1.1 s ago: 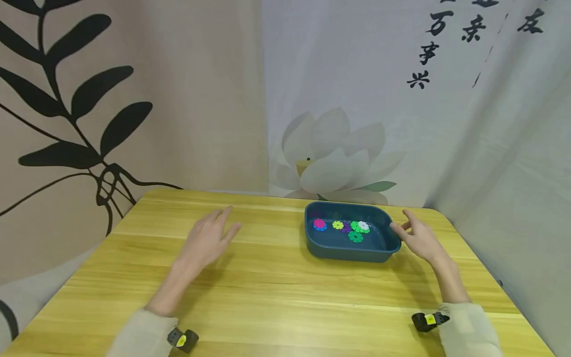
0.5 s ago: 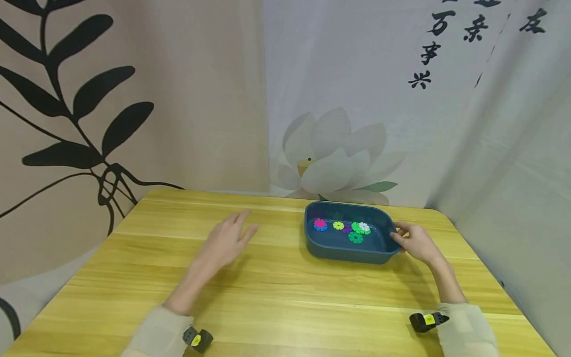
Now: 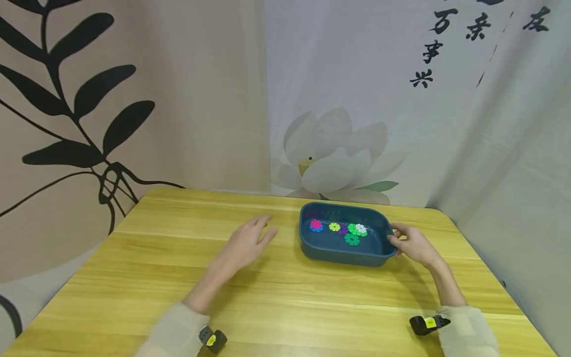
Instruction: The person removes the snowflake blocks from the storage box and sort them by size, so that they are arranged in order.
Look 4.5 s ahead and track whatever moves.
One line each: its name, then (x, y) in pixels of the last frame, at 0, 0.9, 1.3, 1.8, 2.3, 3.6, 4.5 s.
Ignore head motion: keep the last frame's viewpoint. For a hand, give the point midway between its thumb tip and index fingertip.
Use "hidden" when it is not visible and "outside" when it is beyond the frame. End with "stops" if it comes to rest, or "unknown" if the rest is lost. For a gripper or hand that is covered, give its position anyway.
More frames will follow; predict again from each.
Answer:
pink snowflake block: (316, 224) (316, 224) hidden hidden hidden (325, 241) (328, 232)
left hand: (269, 222) (308, 227) (317, 229) (321, 227) (313, 223) (320, 240) (324, 230)

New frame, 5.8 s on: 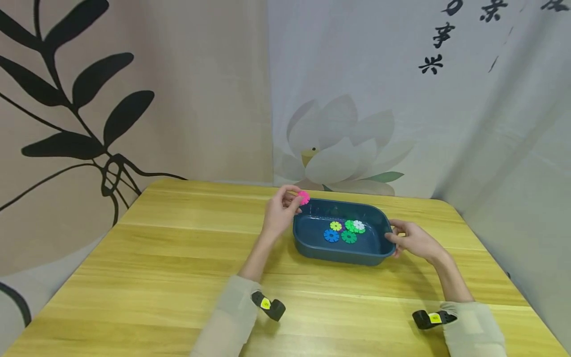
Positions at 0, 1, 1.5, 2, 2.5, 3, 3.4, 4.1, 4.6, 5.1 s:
pink snowflake block: (303, 197) (279, 222) stops
left hand: (296, 195) (272, 219) (272, 220) (273, 212) (294, 206) (317, 214) (327, 218) (336, 220) (333, 229) (334, 231)

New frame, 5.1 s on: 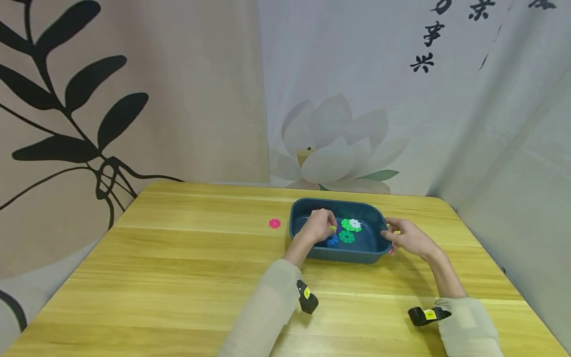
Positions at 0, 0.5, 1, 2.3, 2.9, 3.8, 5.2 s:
yellow snowflake block: (334, 228) (333, 216) (321, 210) (263, 216) (260, 221) stops
left hand: (331, 229) (332, 214) (317, 208) (258, 213) (254, 220) (257, 217) (317, 221)

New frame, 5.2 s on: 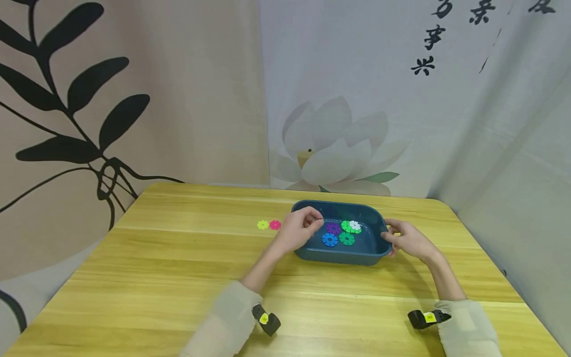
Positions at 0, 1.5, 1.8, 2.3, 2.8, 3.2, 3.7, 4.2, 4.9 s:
white snowflake block: (355, 225) (355, 225) (356, 228) (355, 234) (350, 236) (354, 229) (351, 218) (326, 209) (284, 207)
left hand: (317, 222) (350, 223) (354, 226) (349, 229) (346, 236) (350, 227) (346, 217) (321, 206) (279, 205)

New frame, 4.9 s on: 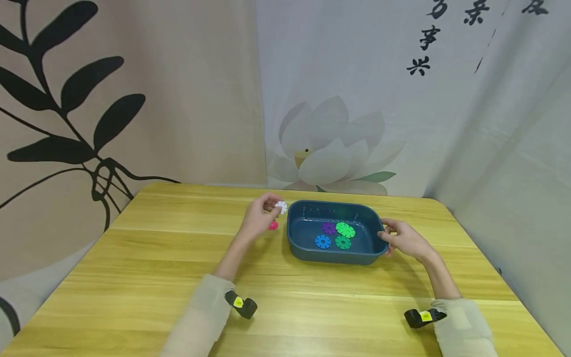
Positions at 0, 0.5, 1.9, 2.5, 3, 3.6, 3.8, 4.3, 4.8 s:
white snowflake block: (281, 207) (255, 210) (248, 224) stops
left hand: (276, 205) (251, 207) (242, 222) (243, 213) (270, 210) (306, 216) (316, 219) (332, 221) (335, 225)

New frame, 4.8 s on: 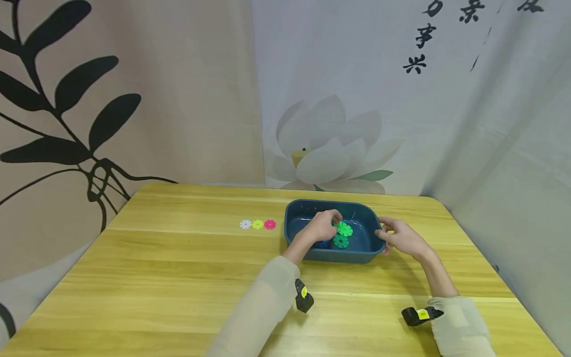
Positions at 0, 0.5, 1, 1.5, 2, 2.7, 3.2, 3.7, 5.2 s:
dark green snowflake block: (341, 241) (341, 241) (341, 237) (341, 236) (339, 236) (335, 219) (323, 213) (305, 209) (236, 218)
left hand: (333, 224) (332, 225) (334, 226) (335, 228) (332, 234) (330, 214) (318, 209) (301, 206) (232, 215)

